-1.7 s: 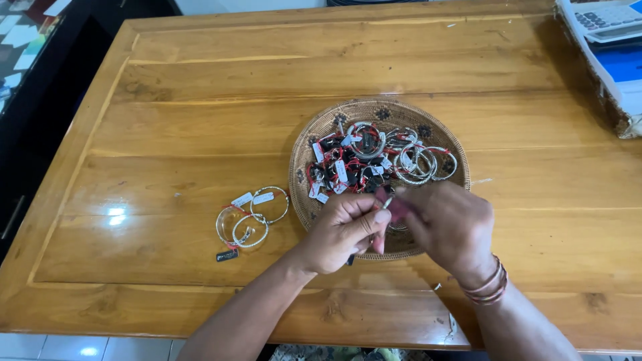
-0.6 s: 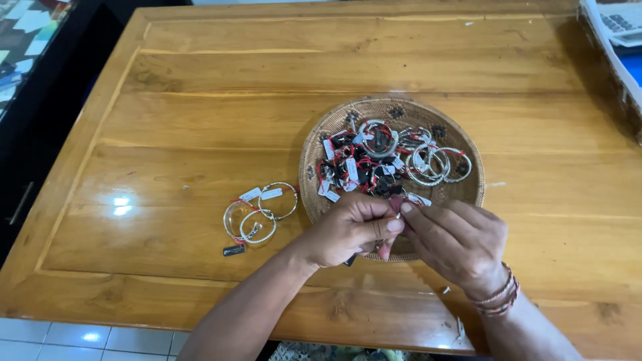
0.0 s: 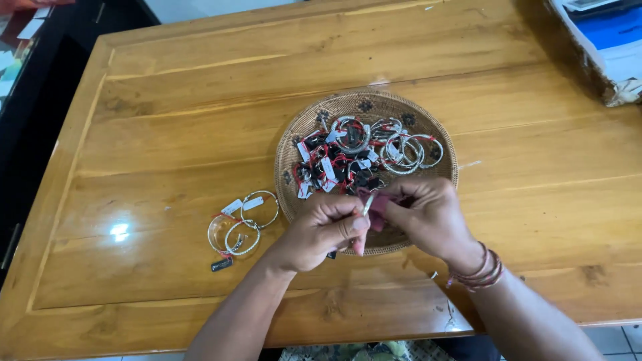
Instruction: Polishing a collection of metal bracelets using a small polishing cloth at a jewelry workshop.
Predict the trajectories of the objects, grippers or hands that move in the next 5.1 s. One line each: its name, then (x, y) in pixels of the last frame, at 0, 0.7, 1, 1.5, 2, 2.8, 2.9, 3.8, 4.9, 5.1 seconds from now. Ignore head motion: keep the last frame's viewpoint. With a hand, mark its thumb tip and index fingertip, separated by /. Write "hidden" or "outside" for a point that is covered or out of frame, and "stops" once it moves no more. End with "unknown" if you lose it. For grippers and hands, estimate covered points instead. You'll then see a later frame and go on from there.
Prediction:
maroon polishing cloth: (378, 212) (371, 215) (379, 205) (369, 218) (375, 214) (381, 196) (376, 195) (389, 194) (385, 200) (378, 206)
silver bracelet with tag: (365, 211) (358, 209) (363, 211) (357, 208) (358, 201) hidden hidden (381, 198) (378, 198) (375, 196)
left hand: (370, 218)/(365, 239) (360, 214)/(356, 235) (367, 226)/(364, 246) (360, 221)/(356, 238) (356, 216)/(349, 234) (373, 219)/(374, 222) (373, 216)/(371, 219) (384, 228)/(381, 230) (378, 229)/(387, 228) (389, 227)/(384, 230)
right hand: (372, 200)/(373, 209) (362, 209)/(365, 217) (375, 201)/(377, 195) (356, 218)/(362, 231) (369, 220)/(365, 226) (375, 203)/(397, 174) (368, 201)/(383, 195) (397, 195)/(399, 202) (397, 201)/(397, 201) (385, 210)/(393, 227)

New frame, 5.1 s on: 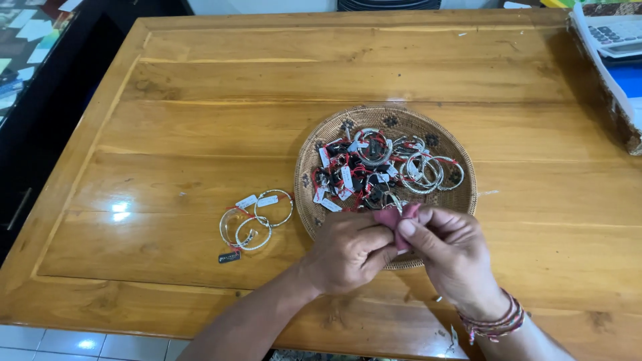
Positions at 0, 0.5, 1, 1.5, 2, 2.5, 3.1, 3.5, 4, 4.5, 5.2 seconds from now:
maroon polishing cloth: (397, 221) (400, 221) (394, 219) (396, 228) (399, 223) (410, 216) (399, 211) (407, 216) (405, 204) stops
left hand: (406, 243)/(400, 245) (399, 242)/(402, 241) (402, 245)/(400, 248) (384, 243)/(389, 253) (408, 250)/(412, 240) (404, 249)/(416, 237) (398, 237)/(397, 240) (403, 243)/(403, 238) (396, 232)/(399, 231) (400, 233)/(405, 236) (400, 239)/(403, 237)
right hand: (403, 226)/(410, 243) (409, 228)/(413, 230) (402, 225)/(406, 237) (406, 237)/(409, 239) (409, 223)/(411, 230) (420, 214)/(423, 223) (399, 227)/(400, 222) (411, 216)/(413, 227) (403, 224)/(402, 211) (412, 209)/(401, 215) (409, 214)/(399, 216)

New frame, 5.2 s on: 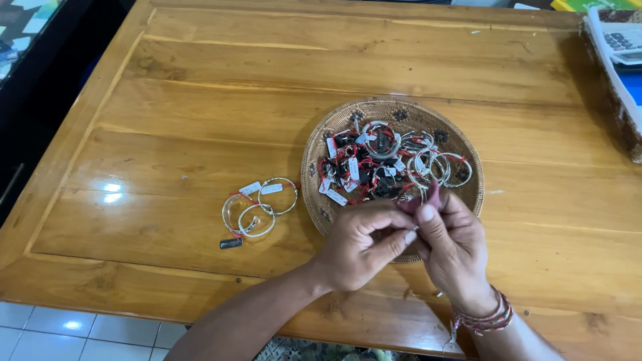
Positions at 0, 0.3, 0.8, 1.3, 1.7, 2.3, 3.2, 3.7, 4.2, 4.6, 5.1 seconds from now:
maroon polishing cloth: (422, 201) (426, 204) (419, 205) (421, 202) (417, 205) (415, 204) (424, 216) (418, 221) (423, 234) (424, 231) (429, 230)
silver bracelet with tag: (417, 209) (426, 220) (409, 208) (414, 207) (406, 199) (412, 202) (413, 207) (411, 209) (409, 215) stops
left hand: (415, 233)/(417, 231) (421, 244)/(426, 240) (412, 231)/(416, 236) (413, 233)/(417, 231) (406, 223)/(407, 221) (407, 232)/(414, 238) (421, 234)/(415, 236) (423, 239)/(417, 243) (424, 247)/(421, 250) (415, 249)/(420, 245) (416, 255)/(421, 251)
right hand: (424, 209)/(413, 211) (438, 194)/(429, 202) (416, 203)/(416, 214) (421, 219)/(419, 215) (423, 218)/(415, 237) (421, 210)/(411, 222) (428, 200)/(418, 208) (420, 212)/(415, 224) (429, 210)/(422, 230) (426, 206)/(422, 241) (435, 198)/(427, 238)

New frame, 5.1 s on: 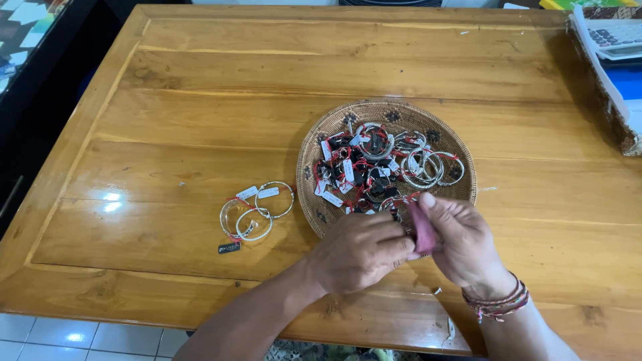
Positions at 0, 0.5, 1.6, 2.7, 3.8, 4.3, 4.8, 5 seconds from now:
maroon polishing cloth: (422, 228) (420, 242) (433, 226) (460, 190) (409, 213) (402, 217) (406, 215) (399, 224)
silver bracelet with tag: (398, 214) (398, 215) (403, 214) (397, 210) (396, 224) stops
left hand: (410, 252)/(414, 248) (414, 255)/(405, 255) (399, 238)/(410, 238) (396, 224)/(404, 230) (384, 202)/(395, 215) (386, 208)/(387, 219) (390, 211)/(393, 193) (388, 203)/(395, 200)
right hand: (427, 195)/(421, 235) (418, 220)/(417, 243) (436, 193)/(427, 229) (476, 186)/(460, 189) (415, 210)/(409, 207) (403, 210)/(399, 217) (397, 209)/(409, 234) (390, 212)/(395, 232)

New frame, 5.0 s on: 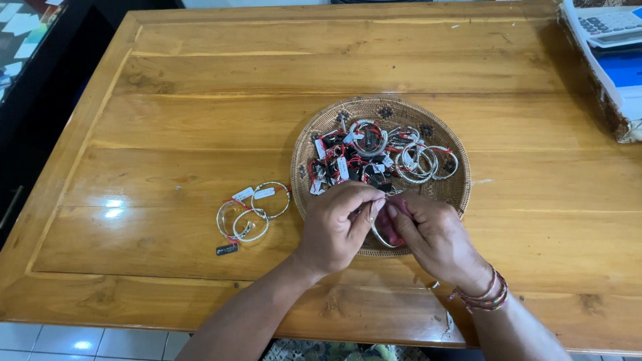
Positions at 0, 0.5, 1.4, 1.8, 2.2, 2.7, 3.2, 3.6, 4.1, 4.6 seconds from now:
left hand: (380, 199)/(387, 196) (379, 201)/(384, 203) (377, 206)/(385, 207) (380, 207)/(388, 207) (392, 217)/(390, 211) (395, 237)/(385, 212) (385, 213)/(387, 211) (394, 236)/(385, 211) (385, 211)/(391, 212) (378, 210)/(386, 211)
right hand: (383, 208)/(389, 227) (384, 218)/(395, 239) (393, 224)/(373, 225) (385, 224)/(372, 226) (388, 224)/(379, 231) (390, 224)/(376, 218) (390, 221)/(383, 225) (390, 220)/(378, 219) (391, 220)/(381, 212) (390, 214)/(383, 222)

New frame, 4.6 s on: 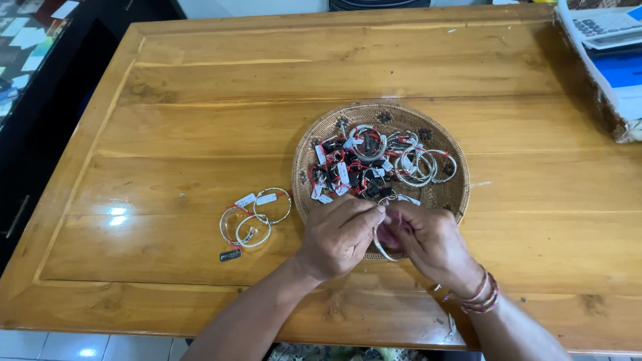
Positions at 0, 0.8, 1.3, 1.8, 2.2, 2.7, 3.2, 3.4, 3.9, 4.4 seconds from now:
maroon polishing cloth: (390, 230) (389, 226) (393, 230) (395, 232) (396, 226) (396, 208) (415, 191) (396, 197) (401, 200) (456, 171)
silver bracelet with tag: (386, 231) (388, 229) (384, 231) (388, 231) (387, 232) (385, 216) (234, 173) (216, 169) (204, 178) (245, 190)
left hand: (378, 215)/(386, 216) (376, 212)/(384, 212) (378, 211)/(386, 212) (381, 213)/(386, 217) (380, 212)/(389, 215) (372, 210)/(380, 203) (216, 162)/(220, 159) (198, 157)/(201, 160) (190, 165)/(194, 174) (238, 183)/(234, 177)
right hand: (391, 218)/(384, 227) (396, 227)/(376, 215) (396, 224)/(376, 217) (391, 226)/(386, 229) (401, 222)/(390, 227) (398, 209)/(388, 191) (422, 190)/(409, 172) (401, 200)/(393, 177) (408, 201)/(400, 181) (458, 166)/(449, 155)

